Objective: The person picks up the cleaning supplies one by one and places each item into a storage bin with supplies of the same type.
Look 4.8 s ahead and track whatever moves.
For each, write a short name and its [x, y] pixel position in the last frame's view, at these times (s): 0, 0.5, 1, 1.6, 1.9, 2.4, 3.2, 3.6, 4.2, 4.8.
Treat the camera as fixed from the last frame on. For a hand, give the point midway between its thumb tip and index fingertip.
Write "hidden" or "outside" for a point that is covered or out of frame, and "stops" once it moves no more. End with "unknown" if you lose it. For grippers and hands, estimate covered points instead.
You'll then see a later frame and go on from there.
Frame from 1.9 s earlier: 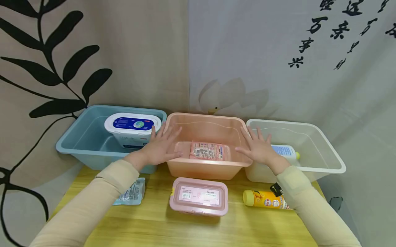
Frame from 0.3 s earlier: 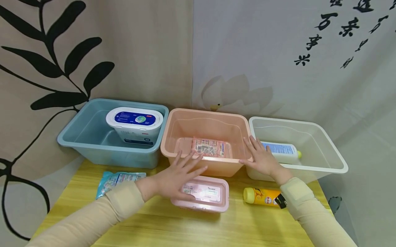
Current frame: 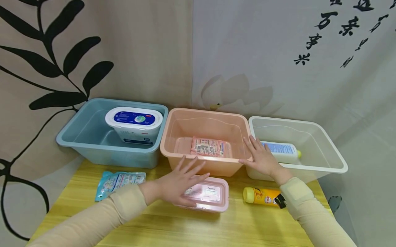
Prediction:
pink lidded plastic box: [200, 194] [200, 194] [200, 194] [200, 194] [201, 193] [200, 194] [197, 192] [192, 192] [183, 180] [165, 168]
left hand: [200, 188] [203, 198] [202, 198] [201, 198] [201, 198] [201, 197] [195, 198] [190, 198] [181, 186] [163, 175]

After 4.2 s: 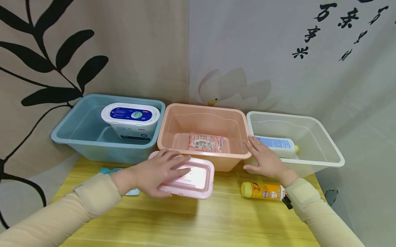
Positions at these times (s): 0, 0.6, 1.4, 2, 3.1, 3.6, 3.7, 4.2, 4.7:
pink lidded plastic box: [181, 176] [162, 164] [128, 150] [121, 138] [119, 124] [123, 122] [123, 121] [123, 123] [123, 125]
left hand: [179, 182] [161, 171] [130, 159] [124, 147] [123, 132] [126, 129] [126, 127] [128, 128] [129, 129]

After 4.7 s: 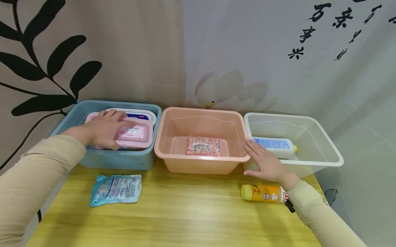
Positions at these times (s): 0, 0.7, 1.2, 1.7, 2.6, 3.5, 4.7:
pink lidded plastic box: [118, 132] [120, 134] [122, 138] stops
left hand: [125, 135] [124, 137] [122, 140] [123, 130] [128, 146] [125, 187] [124, 191]

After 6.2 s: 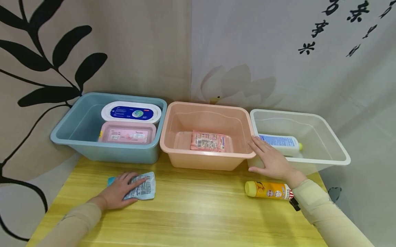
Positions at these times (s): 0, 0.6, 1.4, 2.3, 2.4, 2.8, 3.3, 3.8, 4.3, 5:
light blue refill pouch: [132, 187] [138, 186] [143, 185] [157, 179] [159, 179] [161, 176] [165, 174] [169, 167] [175, 162] [181, 148]
left hand: [140, 189] [146, 188] [150, 186] [162, 181] [163, 181] [165, 180] [169, 177] [173, 171] [178, 164] [185, 152]

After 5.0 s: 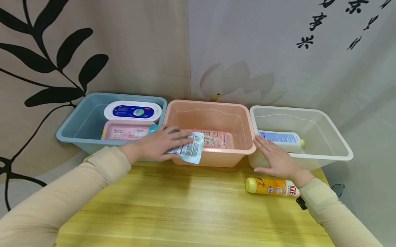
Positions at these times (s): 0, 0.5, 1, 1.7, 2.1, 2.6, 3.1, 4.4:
light blue refill pouch: [178, 144] [183, 133] [187, 128] [195, 129] [195, 129] [192, 128] [193, 129] [192, 132]
left hand: [183, 148] [190, 137] [196, 132] [202, 131] [202, 131] [200, 130] [201, 131] [201, 135]

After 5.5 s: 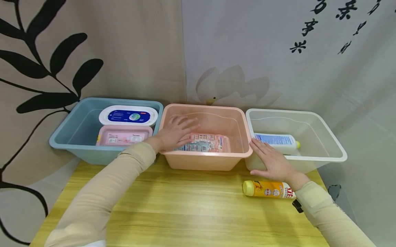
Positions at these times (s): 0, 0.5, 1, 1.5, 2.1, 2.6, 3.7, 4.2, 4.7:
left hand: [193, 132] [187, 133] [182, 135] [174, 139] unknown
right hand: [246, 157] [246, 158] [246, 157] [246, 157] [246, 157] [247, 157] [267, 166] [284, 176] [285, 185]

